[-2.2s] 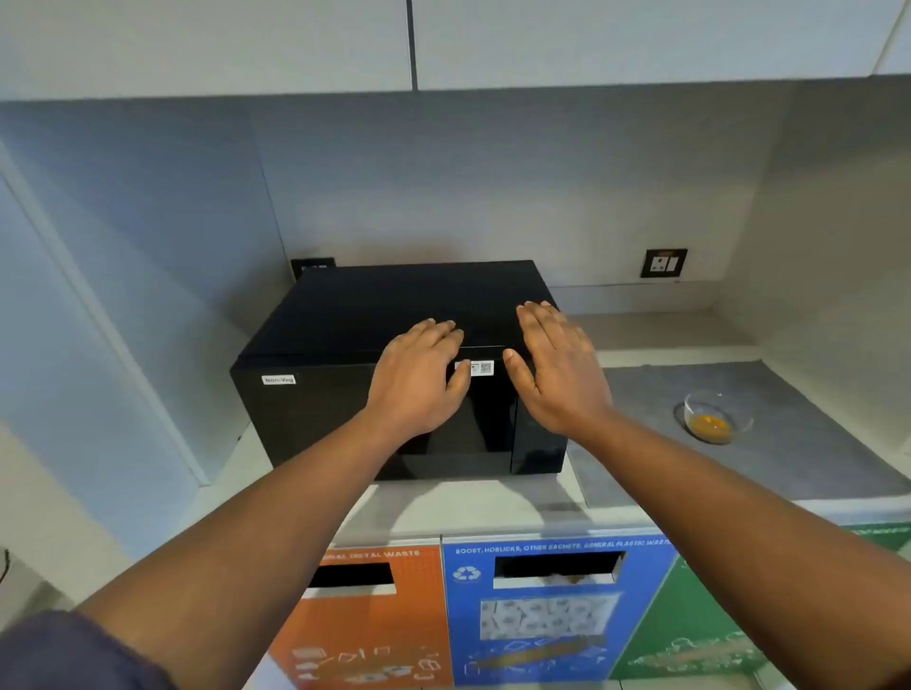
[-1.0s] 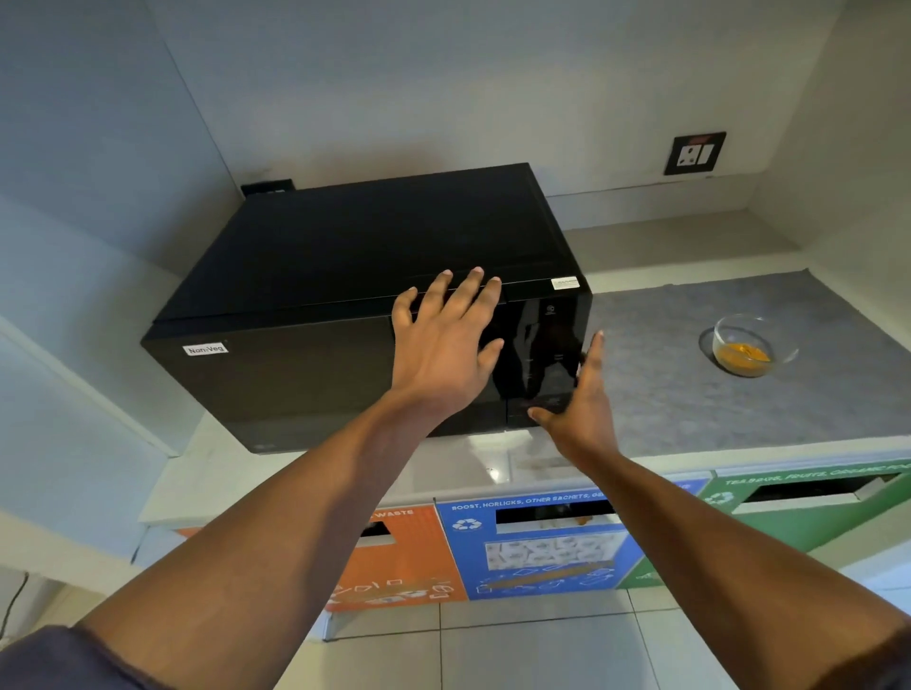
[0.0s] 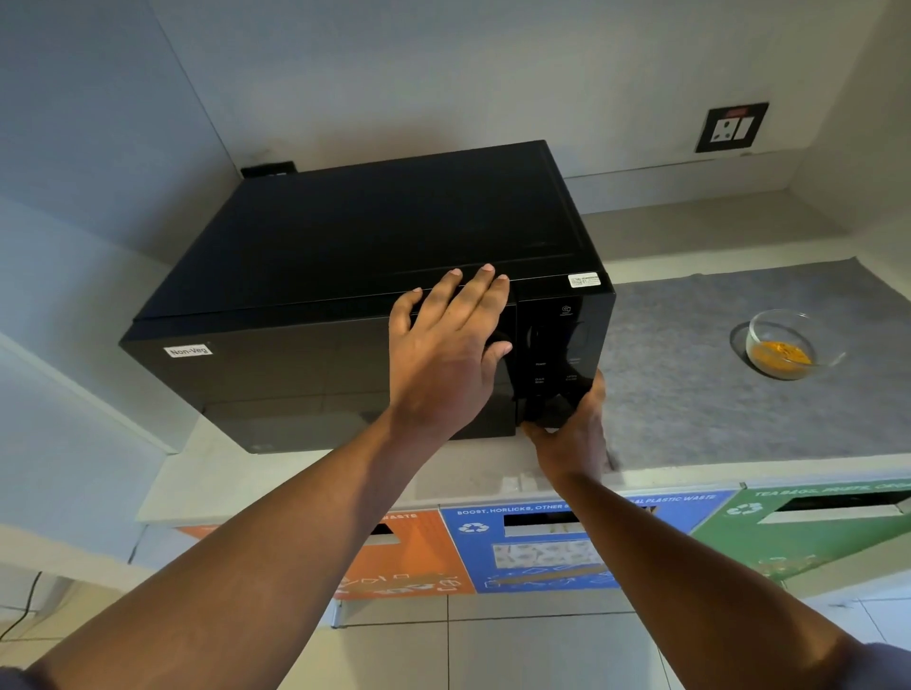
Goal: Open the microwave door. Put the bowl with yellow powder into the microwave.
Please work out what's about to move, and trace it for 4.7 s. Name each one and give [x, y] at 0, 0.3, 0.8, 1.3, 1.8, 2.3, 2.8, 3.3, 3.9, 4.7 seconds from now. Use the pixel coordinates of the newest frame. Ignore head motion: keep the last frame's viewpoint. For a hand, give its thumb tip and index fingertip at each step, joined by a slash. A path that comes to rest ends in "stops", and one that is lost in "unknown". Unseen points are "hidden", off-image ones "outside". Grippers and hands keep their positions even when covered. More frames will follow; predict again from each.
black microwave door: [339, 374] [339, 391] [338, 417] [351, 431] [340, 465] [263, 563] [185, 587] [105, 601] [82, 599] [144, 497]
left hand: [498, 338]/[491, 277] [501, 361]/[493, 296] [483, 331]/[469, 388] [366, 344]/[352, 321] [304, 385]/[229, 310] [206, 431]/[137, 351] [171, 443]/[112, 357] [129, 432]/[102, 356] [143, 425]/[114, 347] [634, 394]/[660, 322]
right hand: [520, 420]/[588, 367] [518, 419]/[588, 368] [540, 366]/[617, 311] [495, 325]/[500, 265] [461, 330]/[446, 266] [457, 334]/[447, 268] [455, 334]/[447, 271] [455, 335]/[448, 272] [453, 339]/[448, 270] [731, 390]/[764, 319]

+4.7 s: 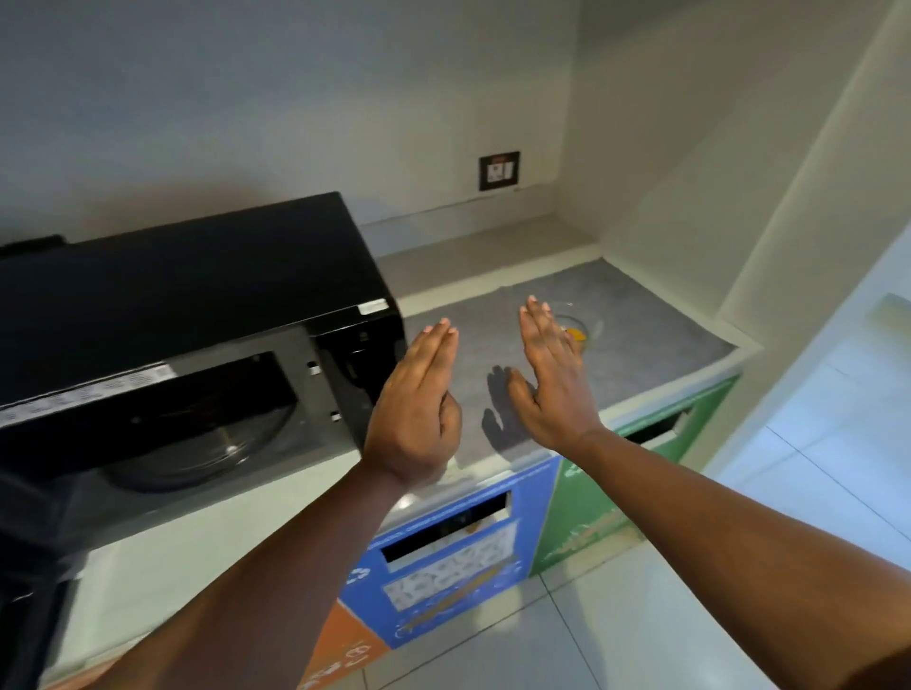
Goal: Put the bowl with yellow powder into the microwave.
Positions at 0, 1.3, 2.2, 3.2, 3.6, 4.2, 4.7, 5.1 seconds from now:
glass bowl with yellow powder: [572, 330] [573, 330] [510, 430] [251, 493] [195, 449] [192, 408] stops
left hand: [443, 393]/[445, 329] [541, 304]/[559, 313] [476, 403]/[490, 406] [190, 488]/[220, 473] [143, 441]/[159, 442] [138, 395]/[164, 394] [144, 395]/[175, 395] [147, 407]/[173, 409]
right hand: [514, 371]/[520, 312] [598, 323]/[589, 322] [546, 406]/[529, 403] [283, 484]/[263, 463] [230, 430]/[213, 409] [216, 377]/[199, 386] [216, 373]/[197, 386] [225, 386]/[209, 395]

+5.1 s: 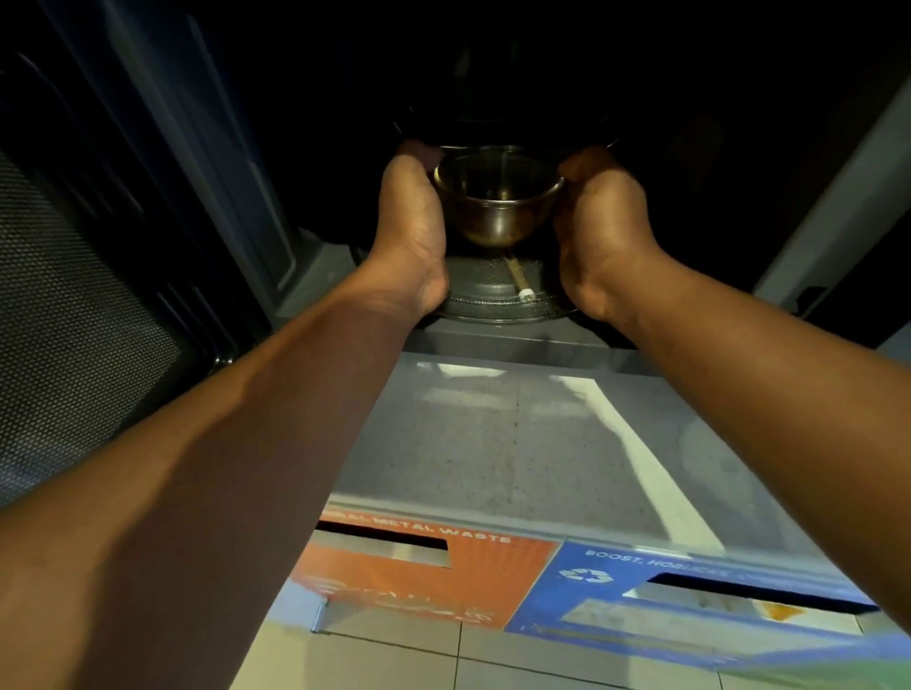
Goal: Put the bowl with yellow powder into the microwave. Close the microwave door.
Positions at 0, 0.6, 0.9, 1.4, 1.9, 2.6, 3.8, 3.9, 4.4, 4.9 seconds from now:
black microwave door: [85, 313] [85, 313] [85, 313] [85, 313] [157, 478] [248, 496] [472, 337] [464, 323] [438, 298] [435, 300]
glass bowl with yellow powder: [497, 196] [503, 167] [510, 126] [510, 126] [510, 126] [510, 126] hidden hidden hidden hidden
left hand: [441, 160]/[485, 172] [440, 146]/[456, 179] [437, 157]/[400, 167] outside outside outside unknown
right hand: [558, 177]/[537, 177] [571, 166]/[551, 185] [573, 203]/[542, 159] outside outside outside unknown

